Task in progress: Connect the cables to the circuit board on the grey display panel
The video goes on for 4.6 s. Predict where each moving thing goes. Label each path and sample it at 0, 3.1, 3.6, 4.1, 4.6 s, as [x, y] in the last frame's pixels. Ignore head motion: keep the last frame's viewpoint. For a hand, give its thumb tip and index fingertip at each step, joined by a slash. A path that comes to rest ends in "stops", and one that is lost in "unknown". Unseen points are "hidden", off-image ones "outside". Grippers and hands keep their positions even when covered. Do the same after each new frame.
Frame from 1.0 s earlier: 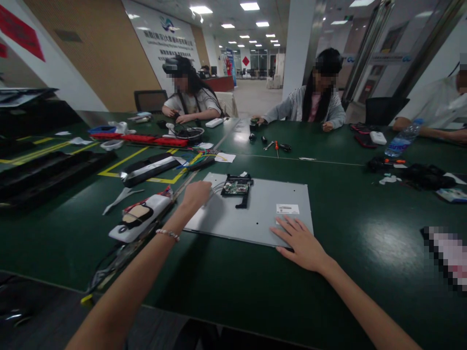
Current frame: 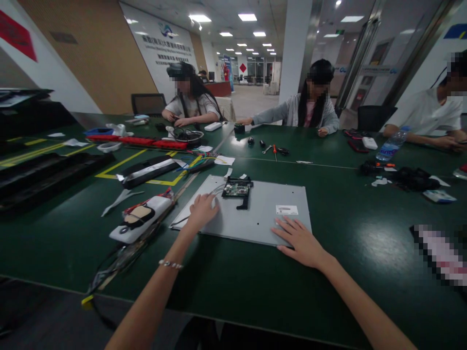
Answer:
grey display panel: [248, 211] [294, 236] [299, 238] [305, 238] [304, 235]
circuit board in black bracket: [237, 189] [237, 189] [237, 189] [237, 189] [286, 214]
left hand: [217, 206]/[215, 196] [240, 199]/[238, 192] [240, 203]/[236, 195] [256, 203]/[248, 192] [279, 221]/[282, 199]

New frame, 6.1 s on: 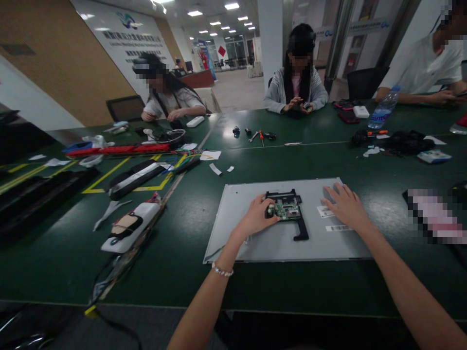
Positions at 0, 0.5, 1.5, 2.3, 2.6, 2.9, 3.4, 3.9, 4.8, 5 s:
long white tape strip: [215, 169] [215, 169] [215, 169] [215, 169] [215, 169] [215, 169] [216, 169] [255, 203] [258, 209] [260, 210]
left hand: [278, 219]/[275, 205] [260, 195]/[260, 186] [245, 170]/[249, 171] [287, 194]/[291, 195] [268, 185]/[272, 180] [230, 182]/[229, 174] [223, 180]/[225, 173] [258, 217]/[261, 217] [267, 221]/[265, 221] [266, 222]/[264, 221]

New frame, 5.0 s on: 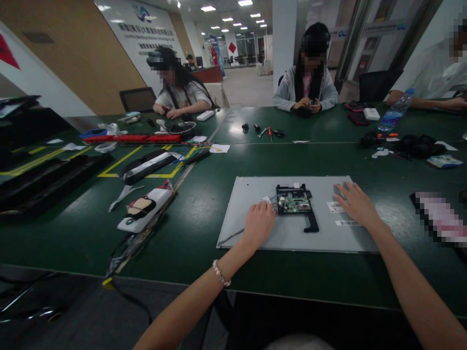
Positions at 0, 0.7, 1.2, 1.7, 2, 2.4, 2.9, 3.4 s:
long white tape strip: [267, 200] hidden hidden [266, 210] stops
left hand: [273, 212]/[270, 212] [271, 212]/[272, 203] [271, 214]/[271, 202] [268, 213]/[268, 204] [263, 206]/[265, 202] [261, 206]/[269, 195] [256, 203]/[262, 202] [256, 202]/[259, 194]
right hand: [338, 197]/[337, 186] [321, 218]/[317, 205] [341, 252]/[340, 227] [372, 267]/[370, 241] [370, 266]/[368, 242] [367, 267]/[365, 241] stops

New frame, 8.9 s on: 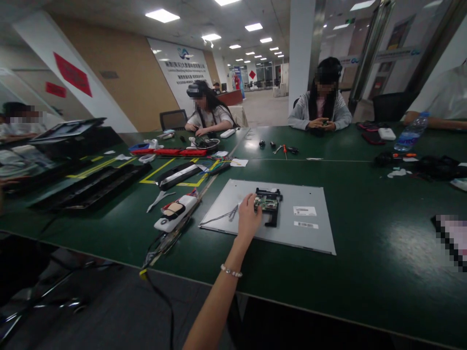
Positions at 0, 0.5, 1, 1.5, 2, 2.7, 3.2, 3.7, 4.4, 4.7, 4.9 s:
grey display panel: [269, 214] [269, 214] [266, 212] [259, 209] [251, 205] [251, 205] [253, 204] [253, 204] [271, 215] [280, 219] [290, 222]
left hand: [258, 206]/[257, 195] [238, 202]/[233, 195] [240, 202]/[234, 196] [279, 225]/[280, 209] [260, 215]/[257, 199] [239, 195]/[238, 185] [226, 177]/[229, 174] [238, 180]/[241, 174] [224, 205]/[221, 199] [231, 211]/[229, 204] [237, 215]/[235, 208]

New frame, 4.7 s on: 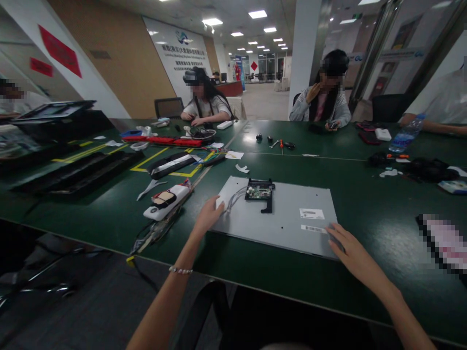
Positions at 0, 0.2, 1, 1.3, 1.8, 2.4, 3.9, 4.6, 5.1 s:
grey display panel: [271, 214] [280, 217] [307, 225] [305, 222] stops
circuit board in black bracket: [259, 192] [259, 192] [259, 192] [259, 192] [293, 204] [303, 216] [302, 213] stops
long white tape strip: [241, 168] [241, 168] [241, 168] [241, 168] [241, 168] [241, 168] [243, 167] [272, 205] [274, 210]
left hand: [223, 204]/[221, 197] [228, 208]/[227, 201] [248, 221]/[244, 208] [269, 215]/[263, 192] [281, 217]/[284, 190] [291, 232]/[292, 199] [246, 174]/[248, 176] [276, 220]/[278, 223] [278, 216]/[275, 212]
right hand: [331, 244]/[326, 231] [341, 247]/[335, 235] [349, 256]/[349, 240] [341, 259]/[341, 241] [341, 257]/[340, 240] [341, 257]/[340, 239] [339, 251]/[337, 233] stops

